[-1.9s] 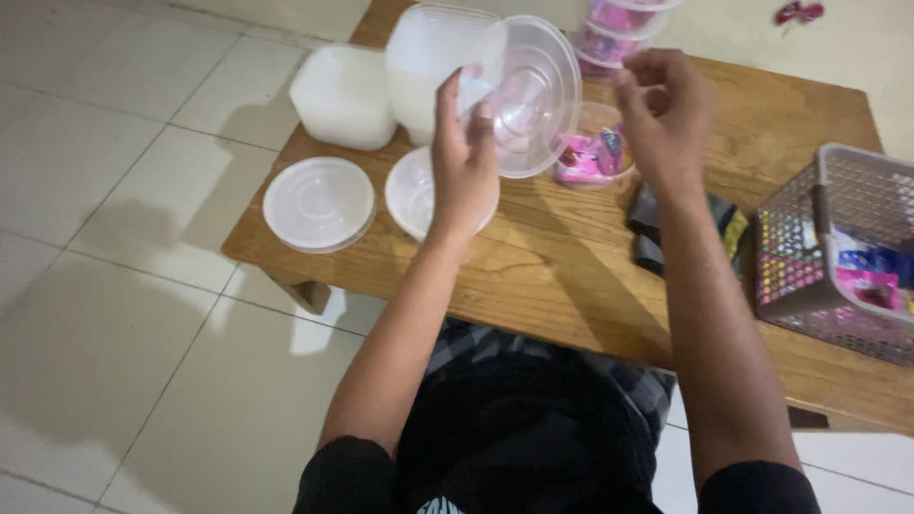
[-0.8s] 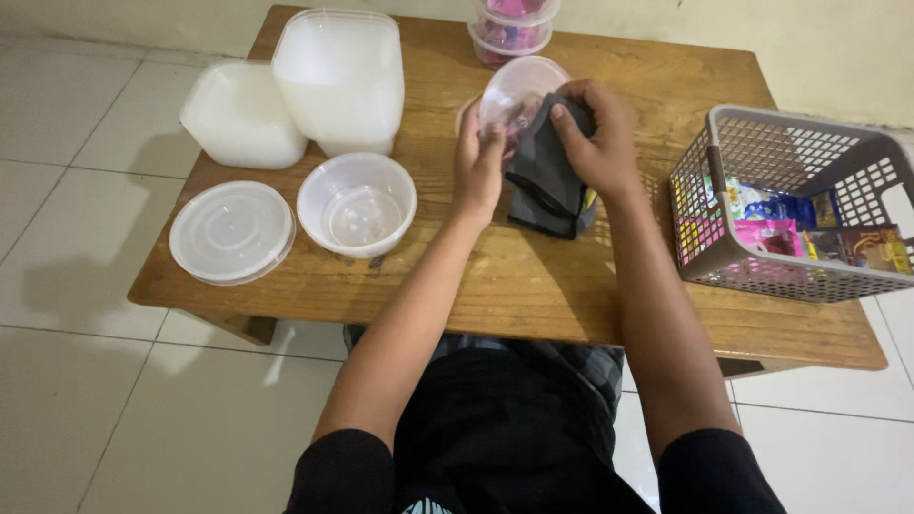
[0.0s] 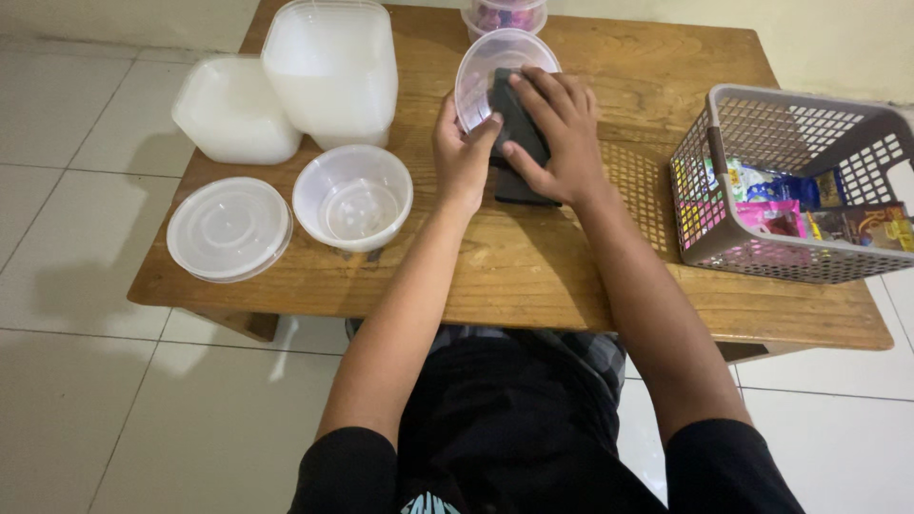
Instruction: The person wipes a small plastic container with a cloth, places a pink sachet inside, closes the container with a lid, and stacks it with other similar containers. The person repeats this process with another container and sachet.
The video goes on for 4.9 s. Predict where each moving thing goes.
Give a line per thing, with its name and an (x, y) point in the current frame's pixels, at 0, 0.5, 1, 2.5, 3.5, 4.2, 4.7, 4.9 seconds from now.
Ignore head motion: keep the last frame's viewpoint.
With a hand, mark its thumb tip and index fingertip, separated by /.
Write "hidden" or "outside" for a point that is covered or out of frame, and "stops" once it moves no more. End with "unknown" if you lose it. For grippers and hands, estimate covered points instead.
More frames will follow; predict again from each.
clear round plastic lid: (507, 86) (501, 85) (502, 75) (491, 68) (488, 80) (482, 79) stops
grey and yellow cloth: (521, 136) (510, 137) (504, 132) (522, 124) (516, 126) (516, 133) (491, 142) (493, 142)
left hand: (497, 116)/(482, 84) (474, 104)/(473, 79) (455, 101)/(465, 78) (471, 98)/(475, 81) (464, 99)/(469, 94) (457, 98)/(467, 86) (428, 89)/(456, 93) (437, 92)/(452, 86)
right hand: (501, 148)/(515, 80) (502, 171)/(497, 100) (513, 146)/(500, 97) (527, 143)/(514, 89) (525, 150)/(512, 93) (526, 157)/(505, 100) (500, 165)/(481, 118) (497, 170)/(482, 118)

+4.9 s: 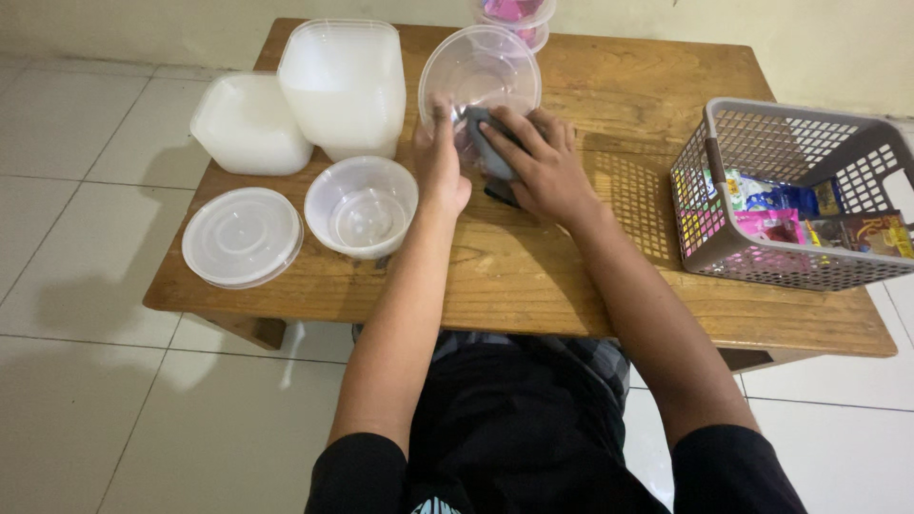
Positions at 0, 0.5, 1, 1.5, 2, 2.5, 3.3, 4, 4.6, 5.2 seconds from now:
grey and yellow cloth: (494, 150) (519, 132) (492, 153) (519, 134) (495, 152) (513, 138) (504, 141) (512, 138) (526, 129) (508, 141)
left hand: (440, 102)/(454, 97) (461, 104)/(470, 87) (444, 103)/(455, 97) (457, 105)/(454, 90) (449, 111)/(457, 92) (445, 102)/(450, 90) (467, 115)/(468, 88) (448, 102)/(463, 90) (457, 105)/(470, 90) (472, 111)/(476, 91)
right hand: (498, 177)/(484, 127) (530, 154)/(511, 101) (496, 172)/(478, 127) (532, 155)/(511, 103) (510, 176)/(483, 125) (524, 158)/(504, 106) (517, 162)/(498, 111) (521, 162)/(506, 107) (534, 154)/(521, 96) (519, 163)/(504, 108)

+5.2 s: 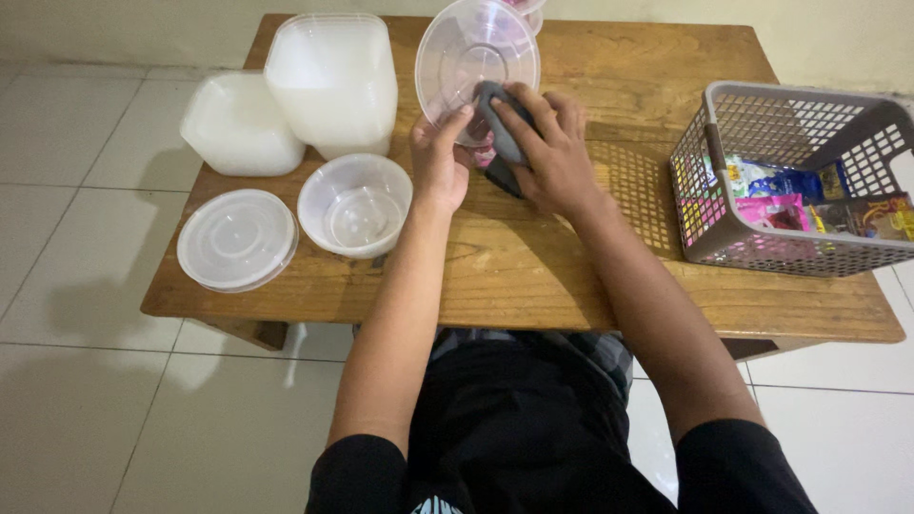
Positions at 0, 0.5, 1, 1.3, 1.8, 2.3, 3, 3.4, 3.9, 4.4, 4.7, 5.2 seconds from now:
clear round plastic lid: (477, 69) (468, 75) (476, 75) (474, 77) (479, 80) (482, 74) (479, 86) (495, 76) (536, 102) (536, 101) (536, 101) (530, 83)
grey and yellow cloth: (503, 136) (516, 127) (508, 137) (509, 137) (519, 125) (516, 127) (525, 125) (503, 140) (546, 112) (541, 110) (566, 101) (589, 177)
left hand: (466, 105)/(469, 85) (444, 94)/(453, 83) (463, 106)/(463, 84) (463, 106)/(461, 85) (459, 97)/(471, 87) (478, 107)/(472, 83) (457, 100)/(461, 92) (444, 98)/(470, 87) (500, 119)/(525, 90) (498, 117)/(521, 88) (495, 115)/(520, 87) (490, 109)/(499, 89)
right hand: (515, 157)/(497, 102) (525, 152)/(506, 98) (516, 158)/(497, 106) (521, 161)/(497, 106) (523, 145)/(511, 93) (518, 143)/(508, 93) (535, 146)/(516, 93) (515, 160)/(493, 107) (549, 120)/(555, 64) (547, 122)/(552, 64) (568, 107)/(586, 49) (575, 136)/(594, 124)

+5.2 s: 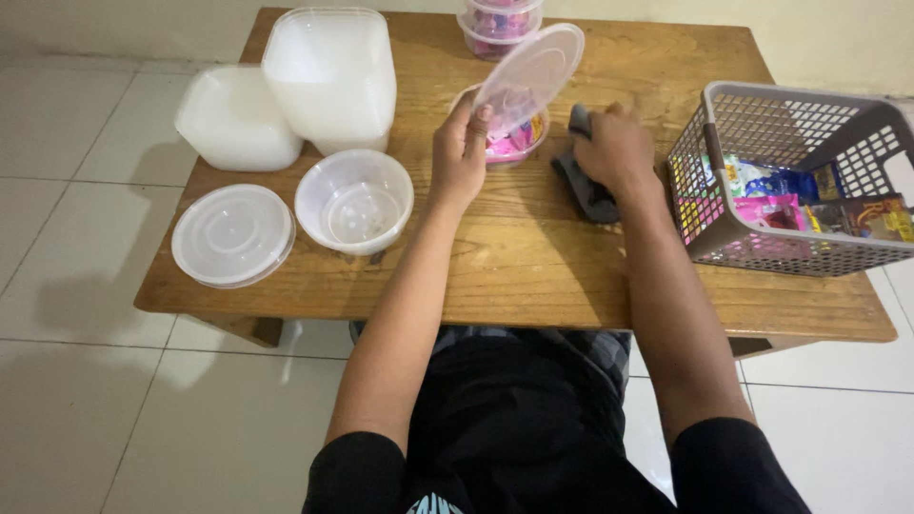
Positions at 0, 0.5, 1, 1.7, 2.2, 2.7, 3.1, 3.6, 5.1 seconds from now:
clear round plastic lid: (527, 80) (524, 85) (499, 107) (497, 115) (503, 114) (509, 131) (507, 128) (505, 132) outside
grey and yellow cloth: (587, 174) (575, 192) stops
round plastic container with pink sachet: (504, 133) (504, 133) (504, 133) (494, 127) (502, 127) (508, 136) (505, 134) (505, 139) outside
left hand: (487, 105)/(496, 86) (479, 121)/(504, 96) (476, 142)/(498, 122) (487, 140)/(461, 102) (495, 141)/(445, 92) (487, 119)/(469, 89) (486, 110)/(471, 69) (481, 118)/(476, 79) outside
right hand: (572, 133)/(591, 121) (578, 109)/(575, 86) (531, 137)/(534, 109) (514, 163)/(529, 109) (533, 128)/(550, 95) (559, 97)/(552, 91) (554, 95)/(551, 79) (542, 104)/(540, 73) outside

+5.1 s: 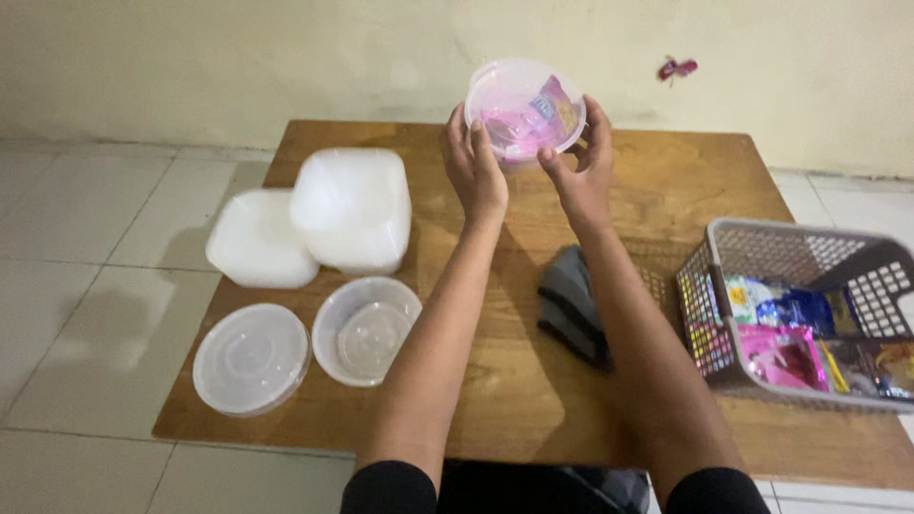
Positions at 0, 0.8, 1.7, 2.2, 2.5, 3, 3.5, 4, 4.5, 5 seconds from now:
clear round plastic lid: (524, 106) (523, 54) (518, 57) (510, 51) (510, 51) hidden hidden hidden hidden hidden
round plastic container with pink sachet: (524, 120) (522, 78) (516, 82) (509, 72) (509, 72) (509, 72) hidden hidden hidden hidden
empty clear round plastic container: (366, 331) (366, 331) (366, 331) (366, 331) (366, 331) (366, 331) (366, 331) (372, 311) (372, 312) (373, 303)
left hand: (477, 122)/(467, 103) (482, 79)/(466, 64) (482, 87)/(461, 73) (488, 135)/(461, 109) (486, 164)/(464, 137) (478, 204)/(472, 179) (433, 253)/(436, 240) (335, 300)/(321, 282) (321, 302)/(319, 292) (329, 286)/(310, 289)
right hand: (539, 146)/(589, 96) (538, 89)/(578, 57) (549, 90)/(578, 63) (548, 132)/(573, 109) (525, 172)/(540, 150) (508, 206)/(518, 188) (460, 247)/(466, 228) (408, 296)/(417, 279) (402, 294)/(409, 284) (408, 289)/(417, 284)

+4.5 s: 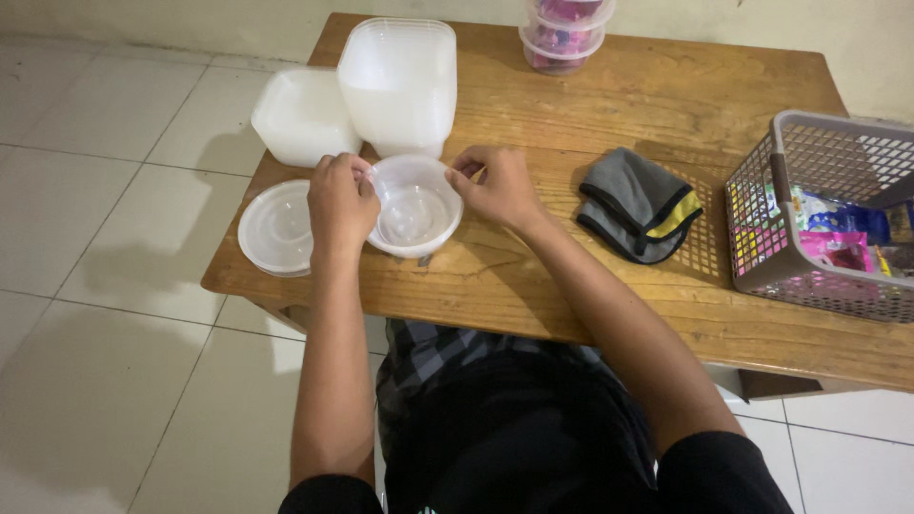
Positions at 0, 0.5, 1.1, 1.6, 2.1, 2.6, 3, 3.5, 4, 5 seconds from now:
grey and yellow cloth: (638, 204) (638, 204) (638, 204) (638, 204) (638, 204) (611, 205) (618, 198) (568, 167) (549, 183) (608, 123)
empty clear round plastic container: (411, 206) (414, 195) (471, 159) (577, 123) (549, 122) (529, 112) (529, 115) (571, 121) (557, 118) (546, 105)
left hand: (367, 180)/(366, 170) (379, 159)/(361, 159) (429, 123)/(420, 124) (546, 114)/(535, 78) (507, 118)/(506, 97) (485, 121)/(471, 96) (491, 119)/(484, 93) (526, 127)/(529, 91) (514, 125)/(517, 88) (520, 127)/(502, 84)
right hand: (448, 174)/(454, 168) (454, 172)/(462, 169) (513, 121)/(522, 129) (623, 97)/(632, 107) (611, 114)/(618, 121) (573, 214)/(615, 148) (599, 174)/(599, 146) (568, 157)/(560, 114) (555, 190)/(527, 160) (614, 119)/(617, 98)

